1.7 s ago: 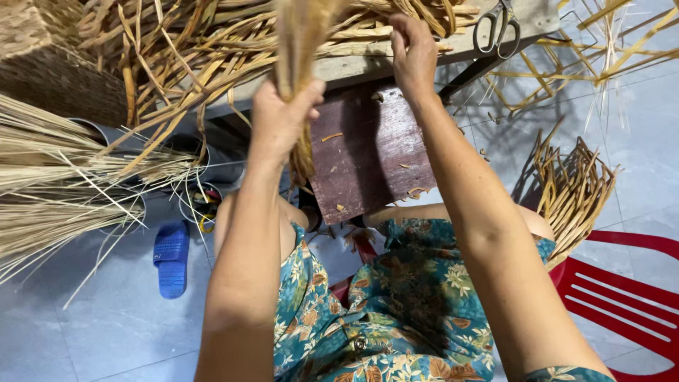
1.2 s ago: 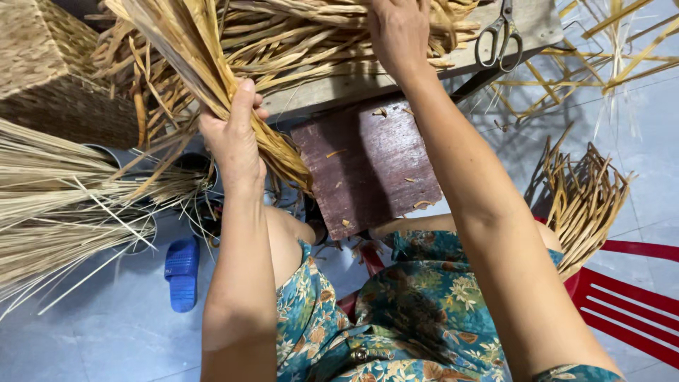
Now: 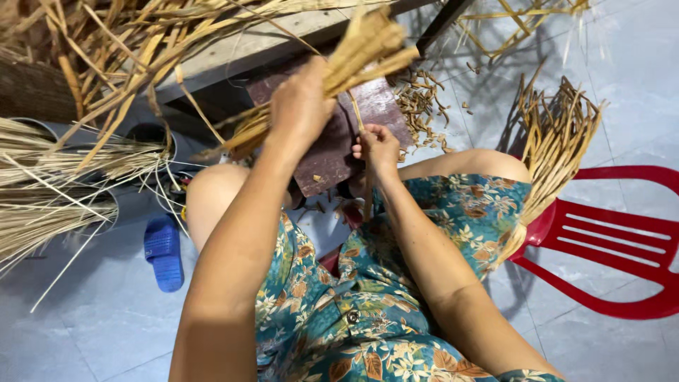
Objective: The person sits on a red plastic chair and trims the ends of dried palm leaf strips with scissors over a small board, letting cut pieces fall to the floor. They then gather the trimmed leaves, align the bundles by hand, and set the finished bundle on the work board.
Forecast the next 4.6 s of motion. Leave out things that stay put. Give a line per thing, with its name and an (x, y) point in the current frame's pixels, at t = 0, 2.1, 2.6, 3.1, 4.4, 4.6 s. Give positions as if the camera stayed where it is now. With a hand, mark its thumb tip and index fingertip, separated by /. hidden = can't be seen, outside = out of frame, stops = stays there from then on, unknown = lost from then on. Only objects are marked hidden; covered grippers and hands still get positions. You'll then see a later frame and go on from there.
short bundle of dried leaf strips: (313, 90) (310, 111) stops
long bundle of dried leaf strips: hidden hidden hidden (397, 20) (317, 25) (331, 29)
narrow dried leaf strip: (364, 143) (361, 165) stops
right hand: (361, 123)/(361, 120) (377, 176)/(376, 152) (370, 109)/(408, 53) (387, 20)/(382, 21) (452, 60)/(402, 38) (452, 73)/(429, 47)

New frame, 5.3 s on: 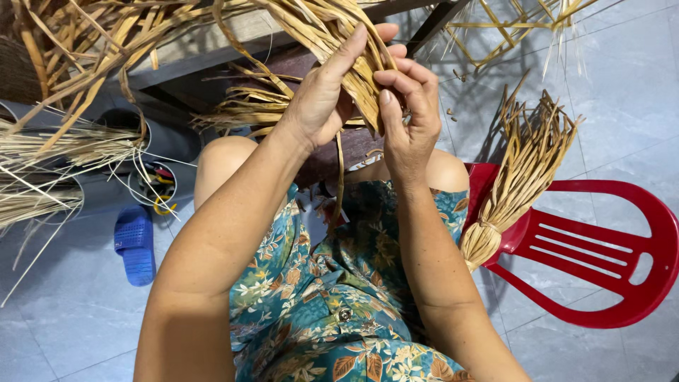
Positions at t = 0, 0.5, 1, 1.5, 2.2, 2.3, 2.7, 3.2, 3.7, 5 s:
long bundle of dried leaf strips: (313, 27) (321, 32) (320, 30) (289, 24) (273, 40) (282, 46) (236, 76) (249, 108) (249, 103) (254, 106)
left hand: (351, 31)/(392, 31) (357, 60)/(392, 25) (357, 47)/(385, 41) (319, 17)/(346, 18) (322, 28)/(351, 30) (237, 11)/(270, 4) (59, 31)/(82, 37) (30, 43)/outside (329, 127)/(322, 51) unknown
right hand: (381, 93)/(381, 78) (383, 93)/(385, 85) (368, 96)/(375, 89) (376, 104)/(382, 99) (376, 97)/(374, 71) (392, 87)/(392, 70) (393, 85)/(395, 77) (379, 97)/(373, 85) (372, 106)/(374, 79) (334, 141)/(327, 96)

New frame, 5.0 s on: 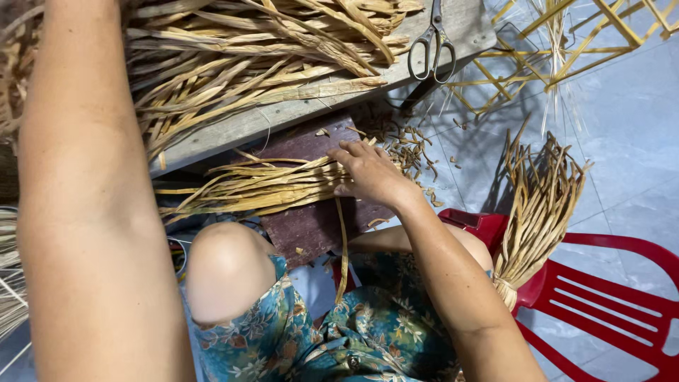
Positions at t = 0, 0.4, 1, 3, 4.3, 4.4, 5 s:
thick bundle of dried leaf strips: hidden hidden (301, 89) hidden (306, 112) (306, 114) (321, 116)
right hand: (339, 195)/(330, 152) (326, 123)/(363, 57) (299, 59)/(316, 33) (364, 152)/(360, 131) (389, 158)/(365, 152) (370, 168)/(367, 162) (393, 171)/(399, 125)

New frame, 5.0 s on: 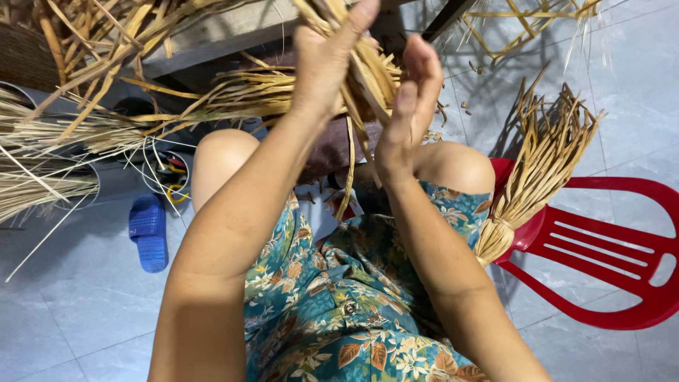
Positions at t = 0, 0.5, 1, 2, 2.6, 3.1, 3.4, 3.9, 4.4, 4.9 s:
thick bundle of dried leaf strips: (337, 27) (348, 38) (339, 32) (329, 37) (303, 27) (307, 36) (319, 48) (286, 48) (272, 47) (219, 29)
long yellowish leaf strip: hidden hidden hidden hidden (357, 131) (357, 128) (359, 129) (347, 104) (346, 100) (408, 93)
left hand: (365, 5)/(359, 19) (351, 3)/(370, 6) (358, 13)/(367, 18) outside/(332, 0) outside outside (319, 7)/(334, 10) outside/(277, 12) (280, 4)/(292, 18) outside
right hand: (410, 89)/(419, 44) (386, 78)/(396, 57) (385, 77)/(394, 70) (346, 119)/(354, 119) (383, 107)/(388, 93) (365, 103)/(369, 104) (368, 98)/(369, 100) (362, 141)/(355, 142) (383, 136)/(368, 135) (551, 159)/(532, 162)

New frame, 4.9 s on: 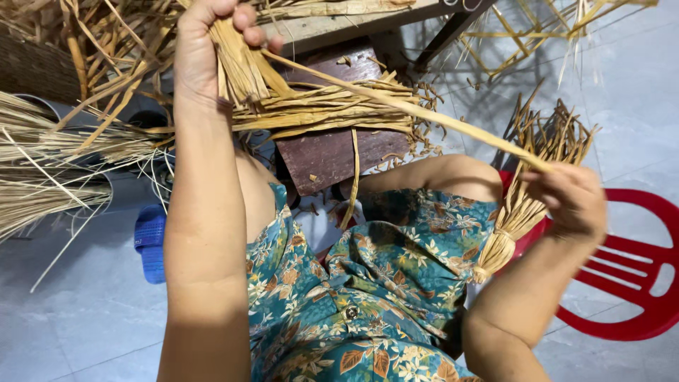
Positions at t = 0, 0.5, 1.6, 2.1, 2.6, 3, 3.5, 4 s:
thick bundle of dried leaf strips: (231, 48) (295, 58) (356, 54) (343, 47) (264, 54) (260, 99) (255, 104) (256, 123)
long yellowish leaf strip: (408, 108) (568, 25) hidden hidden hidden hidden hidden hidden
left hand: outside/(234, 8) (312, 35)/(320, 26) (372, 76)/(375, 50) (392, 81)/(396, 68) (48, 12)/(73, 19) (32, 66)/(26, 67) (333, 139)/(331, 66) (342, 140)/(323, 91)
right hand: (548, 172)/(530, 175) (534, 88)/(516, 73) (419, 82)/(391, 51) (377, 139)/(372, 113) (408, 103)/(410, 92) (402, 106)/(395, 96) (395, 108)/(390, 87) (372, 140)/(360, 86)

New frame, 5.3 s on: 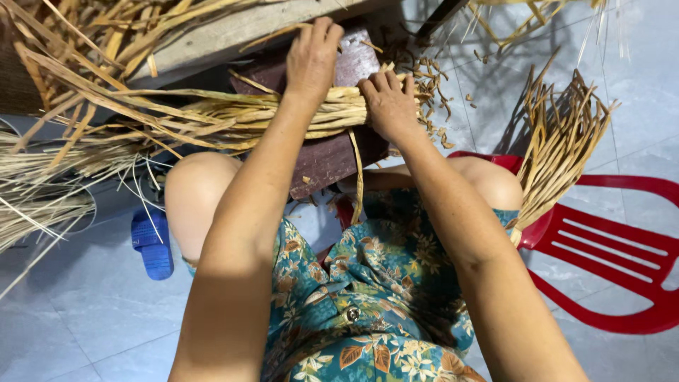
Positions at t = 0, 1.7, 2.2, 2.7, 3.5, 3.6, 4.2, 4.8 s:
loose bunch of dried leaf strips: hidden hidden hidden outside (312, 33) (315, 39) outside (377, 46)
pale dried leaf strip: hidden hidden hidden hidden outside outside (216, 41) (305, 58)
right hand: (371, 102)/(357, 79) (332, 137)/(327, 91) (318, 59)/outside outside (337, 26)/(333, 9) (342, 28)/(336, 12) outside outside

